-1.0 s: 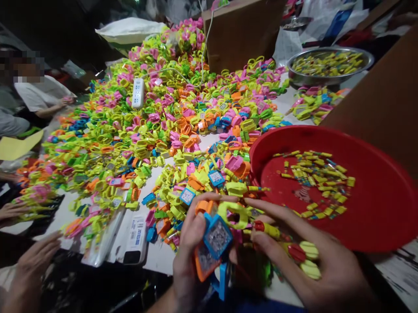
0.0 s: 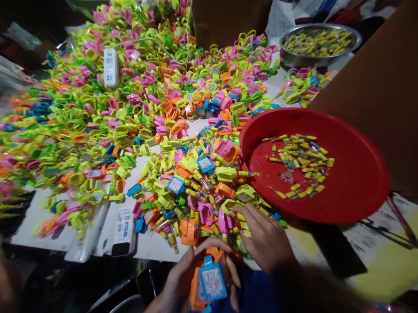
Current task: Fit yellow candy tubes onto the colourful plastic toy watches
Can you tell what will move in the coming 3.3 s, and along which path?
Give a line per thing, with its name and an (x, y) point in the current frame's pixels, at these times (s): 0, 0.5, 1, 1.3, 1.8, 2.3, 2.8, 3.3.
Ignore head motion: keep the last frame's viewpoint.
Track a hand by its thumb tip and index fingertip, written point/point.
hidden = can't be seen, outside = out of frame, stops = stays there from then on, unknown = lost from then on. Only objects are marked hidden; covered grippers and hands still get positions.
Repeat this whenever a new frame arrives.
bunch of blue and orange toy watches: (209, 283) (207, 263) (204, 270) (192, 268) (198, 268) (201, 256) (202, 234) (202, 230)
handful of yellow candy tubes: (258, 256) (251, 285) (274, 249) (267, 235) (265, 234) (275, 224) (283, 223) (280, 230)
yellow toy watch: (230, 207) (229, 236) (224, 224) (205, 220) (209, 221) (220, 224) (245, 189) (226, 181)
left hand: (198, 240)/(225, 257) (215, 250)/(220, 227) (201, 239)/(225, 234) (178, 221)/(195, 232) (185, 236)/(198, 226) (195, 229)/(202, 216) (196, 209)/(205, 203) (196, 199)/(216, 213)
right hand: (249, 225)/(232, 211) (259, 260)/(229, 258) (246, 241)/(232, 222) (233, 231)/(221, 211) (231, 227)/(222, 218) (244, 212)/(235, 222) (260, 206)/(254, 189) (259, 205)/(247, 212)

